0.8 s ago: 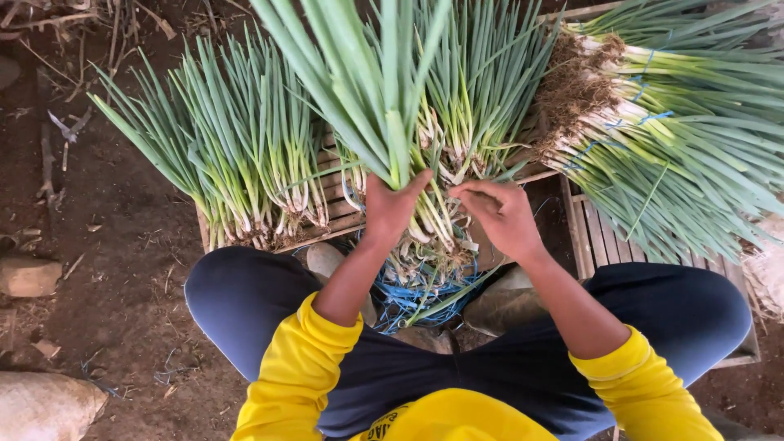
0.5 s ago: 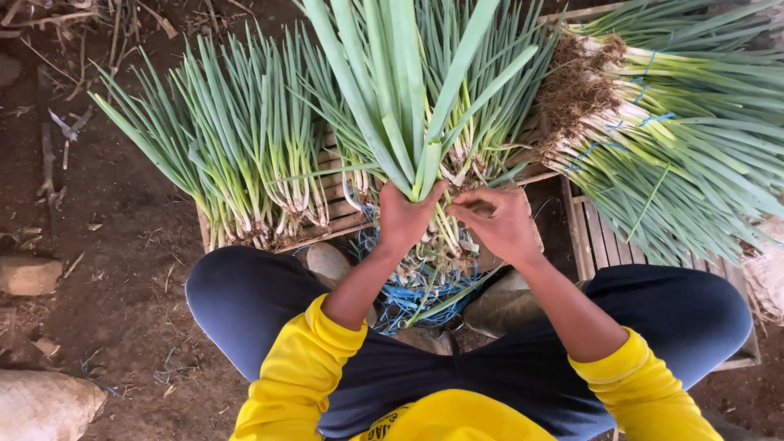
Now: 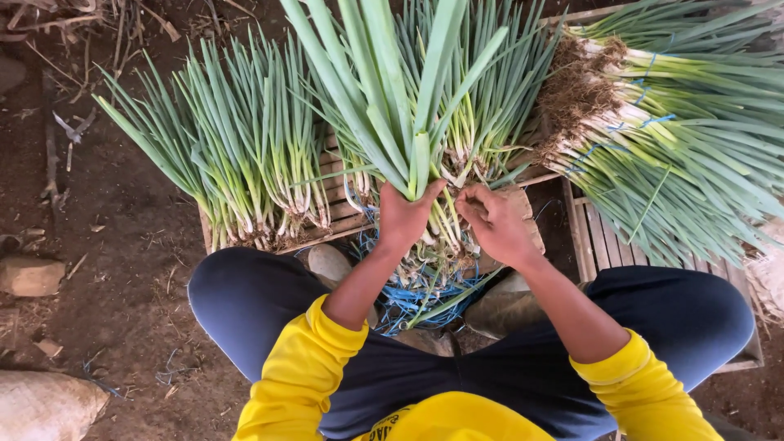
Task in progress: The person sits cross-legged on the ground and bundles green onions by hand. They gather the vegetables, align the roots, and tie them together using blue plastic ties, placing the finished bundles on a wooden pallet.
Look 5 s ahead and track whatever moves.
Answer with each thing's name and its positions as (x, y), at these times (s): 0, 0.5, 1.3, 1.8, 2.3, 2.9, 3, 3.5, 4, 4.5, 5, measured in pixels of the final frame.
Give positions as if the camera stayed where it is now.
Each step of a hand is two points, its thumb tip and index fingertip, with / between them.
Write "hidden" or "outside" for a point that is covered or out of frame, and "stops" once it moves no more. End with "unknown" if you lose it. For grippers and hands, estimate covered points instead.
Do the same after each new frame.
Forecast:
bunch of green onions: (398, 129) (341, 116) (386, 123) (399, 126) (352, 121) (332, 114) (339, 114) (381, 123) (373, 120) (376, 135) (390, 148)
left hand: (444, 185)/(424, 166) (407, 158)/(375, 140) (445, 179)/(407, 144) (443, 187)/(429, 160) (420, 169)/(411, 137) (398, 153)/(371, 129) (403, 145)/(400, 134) (447, 149)/(399, 156) (418, 164)/(422, 153) (414, 181)/(409, 176) (426, 181)/(413, 197)
right hand: (461, 205)/(457, 204) (466, 208)/(463, 208) (459, 202)/(452, 199) (460, 210)/(456, 208) (475, 200)/(466, 210) (468, 211)/(461, 218) (477, 214)/(466, 212) (438, 221)/(447, 203) (460, 209)/(448, 199) (468, 200)/(449, 180) (434, 227)/(442, 194)

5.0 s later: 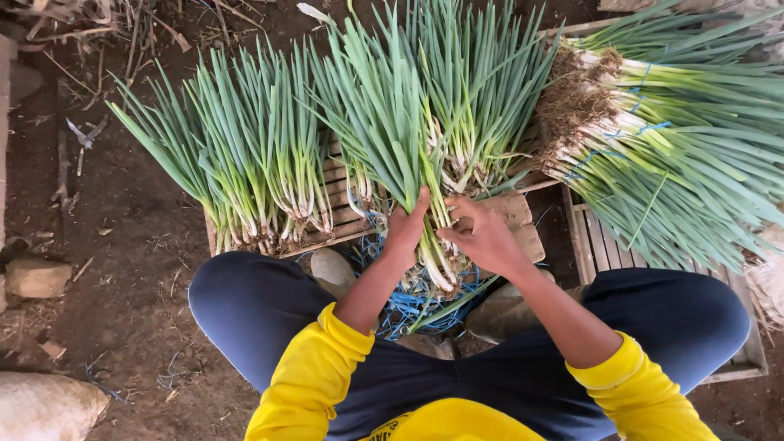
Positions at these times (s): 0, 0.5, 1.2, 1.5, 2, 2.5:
bunch of green onions: (394, 153) (399, 147) (433, 172) (426, 170) (424, 177) (397, 182)
left hand: (430, 186)/(417, 202) (431, 200)/(427, 200) (430, 231)/(448, 236) (419, 222)/(441, 229) (418, 236)/(432, 247) (397, 246)/(412, 255)
right hand: (438, 231)/(446, 199) (431, 256)/(434, 235) (473, 175)/(477, 166) (493, 162)/(502, 163) (574, 100)/(579, 78) (513, 92)/(508, 90)

